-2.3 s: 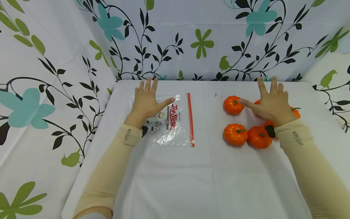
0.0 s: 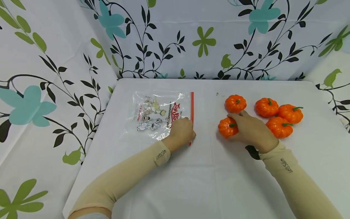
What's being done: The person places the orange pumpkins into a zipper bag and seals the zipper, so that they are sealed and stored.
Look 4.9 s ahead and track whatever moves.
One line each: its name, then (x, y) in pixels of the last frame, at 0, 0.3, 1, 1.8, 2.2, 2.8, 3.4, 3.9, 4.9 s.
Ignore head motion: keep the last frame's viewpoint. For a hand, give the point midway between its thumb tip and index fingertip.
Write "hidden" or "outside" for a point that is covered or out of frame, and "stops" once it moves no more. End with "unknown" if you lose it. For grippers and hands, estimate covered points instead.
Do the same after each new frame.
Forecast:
clear printed zipper bag: (161, 117) (161, 114) (161, 109) stops
small orange pumpkin: (229, 127) (223, 121) (204, 107) (192, 114) (191, 115) (190, 117) (188, 117) hidden hidden
left hand: (186, 131) (184, 128) (181, 117) (182, 116) (182, 116) (183, 117) (184, 117) (186, 115) (183, 116)
right hand: (224, 126) (220, 118) (201, 106) (191, 114) (188, 115) (186, 116) (185, 116) (183, 118) (191, 111)

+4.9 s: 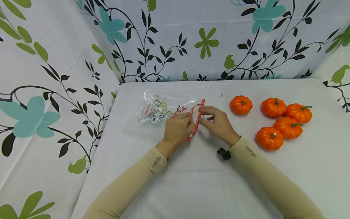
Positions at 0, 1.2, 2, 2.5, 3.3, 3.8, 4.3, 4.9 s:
small orange pumpkin: (241, 105) (241, 105) (241, 105) (240, 105) (238, 105) (228, 103) (216, 108) (202, 113)
right hand: (195, 114) (235, 87) (239, 96) (237, 100) (236, 103) (228, 103) (214, 107) (199, 112)

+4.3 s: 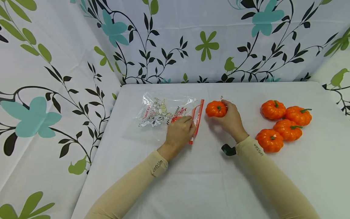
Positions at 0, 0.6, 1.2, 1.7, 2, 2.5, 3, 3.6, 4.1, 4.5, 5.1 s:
small orange pumpkin: (216, 109) (202, 114) (199, 113) (195, 113) (194, 113) (194, 113) (190, 111) (186, 111) stops
right hand: (215, 108) (200, 113) (196, 113) (195, 112) (196, 112) (201, 115) (196, 114) (197, 115) (217, 113) (235, 114) (252, 125)

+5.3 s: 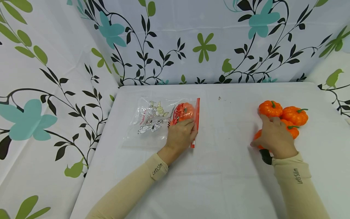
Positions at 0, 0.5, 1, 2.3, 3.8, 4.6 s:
small orange pumpkin: (266, 141) (265, 138) (262, 137) (226, 120) (196, 123) (193, 126)
right hand: (253, 129) (258, 136) (260, 138) (224, 121) (194, 124) (199, 123)

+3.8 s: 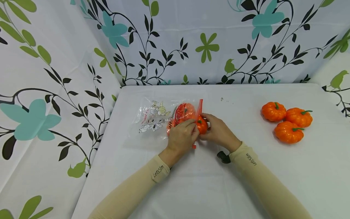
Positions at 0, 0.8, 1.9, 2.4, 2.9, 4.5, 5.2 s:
small orange pumpkin: (173, 130) (171, 128) (164, 129) stops
right hand: (196, 125) (201, 125) (192, 131) (195, 131) (217, 117) (294, 119) unknown

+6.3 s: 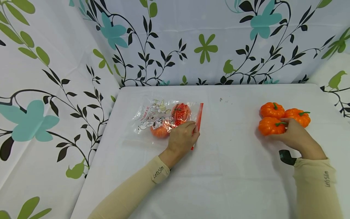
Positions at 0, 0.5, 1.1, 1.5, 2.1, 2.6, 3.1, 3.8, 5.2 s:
small orange pumpkin: (181, 113) (181, 113) (181, 113) (181, 113) (181, 113) (181, 113) (181, 112) (179, 112) (171, 110)
small orange pumpkin: (272, 127) (251, 123) (232, 122) (220, 122) (208, 120) (202, 118) (199, 117) (197, 116) (189, 113)
right hand: (273, 127) (250, 123) (231, 122) (219, 122) (206, 120) (201, 118) (198, 117) (201, 115) (195, 119)

